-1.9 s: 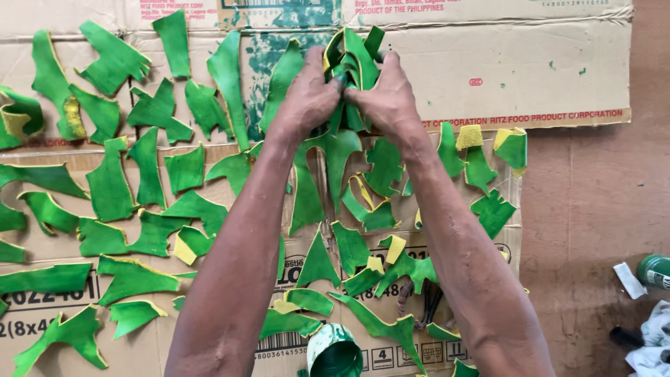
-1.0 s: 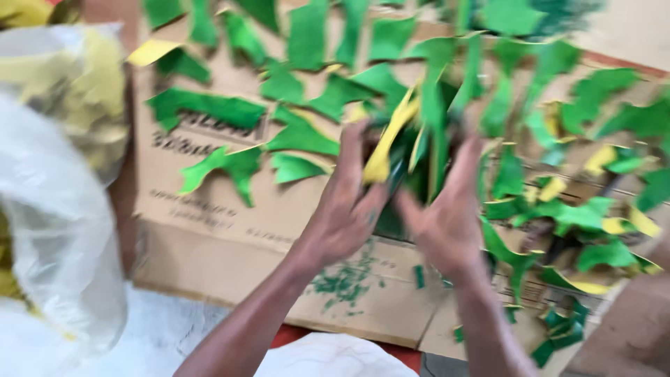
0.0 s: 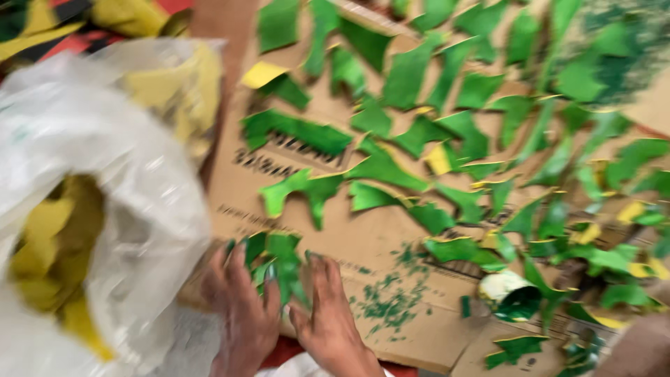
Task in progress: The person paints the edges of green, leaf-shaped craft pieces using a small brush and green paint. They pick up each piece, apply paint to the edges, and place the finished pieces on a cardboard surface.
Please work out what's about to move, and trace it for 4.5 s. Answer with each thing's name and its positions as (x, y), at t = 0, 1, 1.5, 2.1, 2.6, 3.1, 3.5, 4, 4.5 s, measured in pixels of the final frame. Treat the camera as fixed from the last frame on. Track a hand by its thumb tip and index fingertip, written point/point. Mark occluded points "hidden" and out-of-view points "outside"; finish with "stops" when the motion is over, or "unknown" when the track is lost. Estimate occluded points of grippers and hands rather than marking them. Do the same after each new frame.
bunch of green and yellow pieces: (274, 262) hidden hidden hidden hidden hidden (286, 277) stops
broad green leaf piece: hidden (589, 71) outside (496, 17) outside outside (366, 224) (278, 264) hidden
long tapered green piece: hidden (588, 28) outside outside hidden hidden hidden hidden hidden
wide jagged green piece: outside outside hidden hidden outside outside (309, 245) hidden hidden
left hand: (270, 278)/(241, 245) (555, 75)/(550, 27) outside (463, 6)/outside outside outside (301, 278)/(293, 237) (237, 297)/(235, 268) (279, 269)/(255, 229)
right hand: (293, 309)/(312, 254) (560, 78)/(653, 47) outside (480, 42)/(522, 1) outside (615, 10)/outside (363, 234)/(369, 183) (270, 268)/(296, 226) (323, 251)/(334, 207)

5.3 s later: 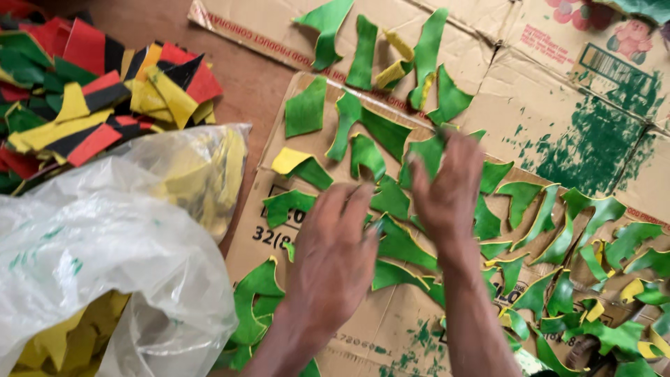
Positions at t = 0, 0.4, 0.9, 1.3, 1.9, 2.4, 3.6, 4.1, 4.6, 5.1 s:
curved pointed green piece: (327, 29) (338, 5) outside (392, 22) hidden hidden hidden hidden hidden hidden
long wavy green piece: (427, 58) (427, 58) (431, 37) (414, 36) (416, 46) (422, 96) (426, 217) (279, 311) hidden hidden
small angular green piece: (450, 97) (455, 77) (442, 31) (414, 39) (418, 51) (424, 101) (431, 228) hidden hidden hidden
broad green polygon piece: (305, 108) (305, 108) (305, 108) (305, 108) (316, 81) (317, 84) hidden (253, 290) hidden hidden
left hand: (373, 232)/(369, 183) (336, 32)/(297, 0) (365, 38)/outside (373, 41)/(355, 10) (302, 83)/(293, 58) (300, 89)/(288, 63) unknown
right hand: (413, 162)/(439, 136) (448, 85)/(468, 73) (429, 42)/(431, 30) (408, 53)/(420, 38) (414, 71)/(419, 48) (415, 115)/(423, 100) (420, 232)/(431, 210) (295, 330)/(304, 285) (305, 328)/(317, 287) (564, 361)/(582, 334)

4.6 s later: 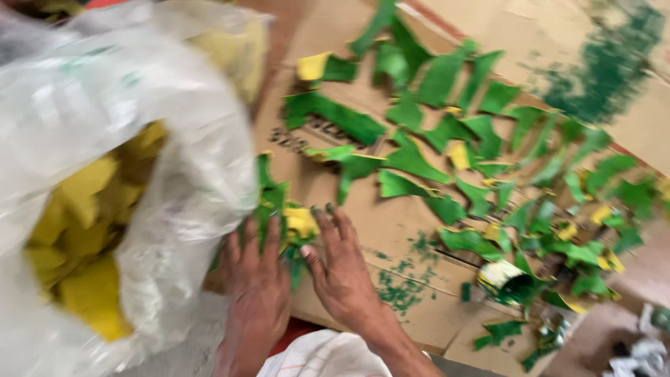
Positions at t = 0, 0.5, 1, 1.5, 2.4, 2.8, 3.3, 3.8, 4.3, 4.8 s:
folded green piece with yellow tip: hidden (660, 215) (660, 215) outside (625, 268) (649, 221) (613, 228) (589, 212) (637, 198) (580, 185)
green piece with yellow tab: hidden (627, 205) (627, 205) (627, 205) (627, 205) (640, 201) (594, 215) (573, 207) (619, 195) (576, 162)
three-pointed green piece: hidden (604, 194) (604, 194) (620, 178) (610, 181) (628, 166) (573, 157) (585, 149) (589, 82) (528, 74)
forked green piece: hidden (553, 144) (553, 144) (553, 144) (553, 144) (553, 144) (571, 143) (592, 141) (615, 139) (559, 132)
left hand: (287, 264)/(273, 221) (527, 264)/(547, 228) (665, 226)/outside (646, 198)/(662, 187) (640, 193)/(666, 181) (667, 190)/outside (601, 169)/(627, 152) (614, 154)/(631, 143) (656, 116)/(657, 99) (593, 99)/(587, 78)
right hand: (307, 250)/(320, 213) (550, 270)/(567, 247) outside outside (632, 263)/outside (654, 231)/outside (646, 252)/(656, 223) (604, 231)/(618, 216) (645, 210)/outside (597, 184)/(605, 167)

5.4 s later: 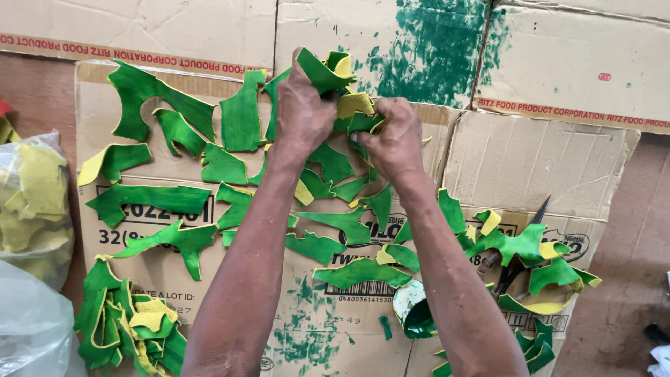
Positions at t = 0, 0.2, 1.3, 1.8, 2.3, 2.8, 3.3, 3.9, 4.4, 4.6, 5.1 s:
folded green piece with yellow tip: (361, 117) (374, 110) (161, 322) hidden hidden hidden hidden hidden hidden hidden hidden
green piece with yellow tab: (356, 107) (370, 97) (169, 304) (166, 285) hidden hidden hidden hidden hidden hidden hidden
three-pointed green piece: (327, 71) (317, 64) (92, 320) hidden hidden hidden hidden hidden hidden hidden hidden
large arched green piece: (152, 96) (152, 96) (152, 96) (152, 96) (152, 96) (152, 96) (167, 103) (211, 136) (260, 112) (298, 131) (296, 125)
wide green piece with narrow neck: (242, 115) (242, 115) (242, 115) (242, 115) (242, 115) (242, 115) (242, 115) (242, 115) (263, 102) (271, 97) (277, 107)
squarish green piece: (298, 109) (298, 109) (298, 109) (298, 109) (298, 109) (298, 109) (313, 102) (333, 109) (336, 157) (342, 157) (334, 169)
slender green piece: (265, 103) (265, 103) (265, 103) (265, 103) (265, 103) (265, 103) (265, 103) (320, 101) (333, 157) (332, 160) (330, 167)
left hand: (335, 87)/(316, 60) (342, 82)/(322, 59) (120, 340)/(65, 321) (160, 332)/(94, 300) (123, 367)/(88, 329) (175, 206)/(151, 168) (151, 97)/(112, 72) (188, 132)/(167, 104) (256, 122)/(232, 85) (268, 127)/(244, 91) (260, 118)/(254, 98)
right hand: (357, 136)/(375, 115) (368, 129)/(382, 115) (164, 361)/(169, 324) (180, 349)/(159, 300) (178, 369)/(182, 310) (311, 162)/(314, 127) (305, 105)/(328, 92) (319, 124)/(332, 105) (335, 177)/(339, 144) (335, 179)/(343, 150) (335, 188)/(338, 169)

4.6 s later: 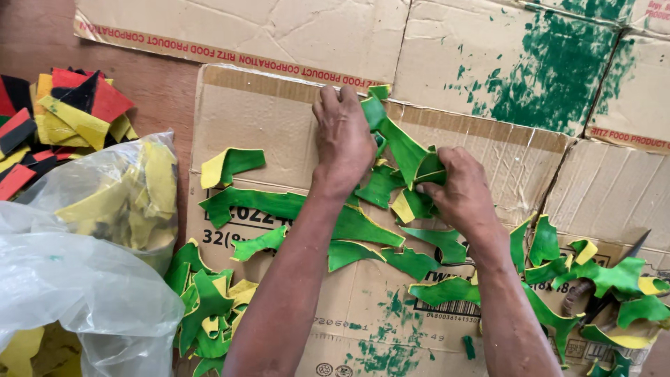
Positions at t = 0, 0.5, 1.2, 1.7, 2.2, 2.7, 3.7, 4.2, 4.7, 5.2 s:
large arched green piece: (396, 141) (392, 136) (267, 165) (225, 152) (228, 322) (192, 301) hidden hidden hidden hidden
wide green piece with narrow neck: (374, 107) (375, 117) (238, 143) (211, 140) hidden hidden hidden hidden hidden hidden
squarish green piece: (429, 170) (433, 181) (328, 193) (333, 170) (343, 252) hidden hidden hidden hidden hidden
slender green piece: (428, 172) (435, 179) hidden hidden (349, 249) hidden hidden hidden hidden hidden
bent green strip with yellow end: (231, 165) (231, 165) (255, 178) hidden hidden hidden hidden hidden hidden hidden
long green strip with hooked end: (256, 203) (256, 203) (278, 213) (274, 201) (262, 174) stops
branched green piece with yellow tip: (618, 276) (618, 276) (618, 276) (618, 276) (618, 276) (618, 276) (618, 276) (618, 276) (628, 262) (658, 281)
left hand: (363, 134)/(350, 99) (357, 125)/(355, 107) (232, 171)/(219, 145) (214, 167)/(198, 143) (220, 325)/(199, 270) (190, 342)/(165, 298) (423, 258)/(427, 229) (446, 198)/(455, 177) (580, 235)/(602, 226) (585, 229)/(604, 220)
right hand: (421, 190)/(434, 163) (435, 198)/(441, 181) (352, 195)/(335, 177) (347, 167)/(348, 150) (359, 250)/(375, 214) (226, 339)/(230, 283) (429, 313)/(431, 297) (637, 297)/(640, 279) (614, 274)/(652, 264) outside

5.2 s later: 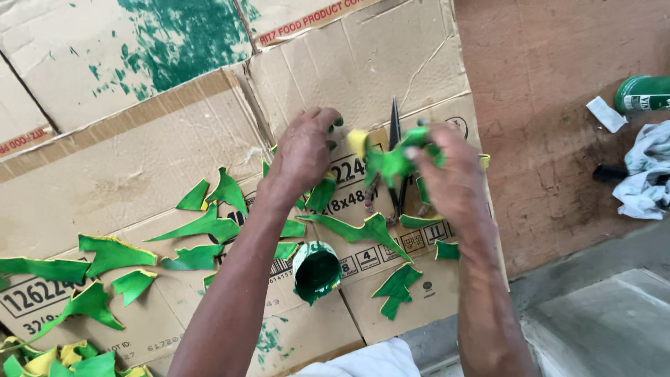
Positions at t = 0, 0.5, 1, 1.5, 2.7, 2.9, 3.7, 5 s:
branched green piece with yellow tip: (393, 159) (512, 141) (460, 138) (328, 182) (271, 179) (287, 170) (333, 176) (196, 310)
triangular green piece: (279, 181) (279, 181) (279, 181) hidden (242, 205) (250, 210) hidden hidden
long scalloped green strip: (241, 250) (241, 250) (241, 250) (241, 250) (241, 250) (241, 250) (259, 260) (163, 334)
left hand: (327, 139)/(337, 121) (459, 166)/(462, 149) (409, 125)/(430, 93) (293, 156)/(297, 137) (211, 207)/(211, 188) (217, 203)/(224, 193) (289, 241)/(293, 211) (146, 362)/(127, 336)
right hand: (413, 149)/(422, 142) (554, 149)/(558, 145) (494, 140)/(498, 128) (344, 186)/(341, 152) (281, 183)/(285, 159) (295, 170)/(305, 152) (334, 180)/(347, 156) (198, 324)/(194, 282)

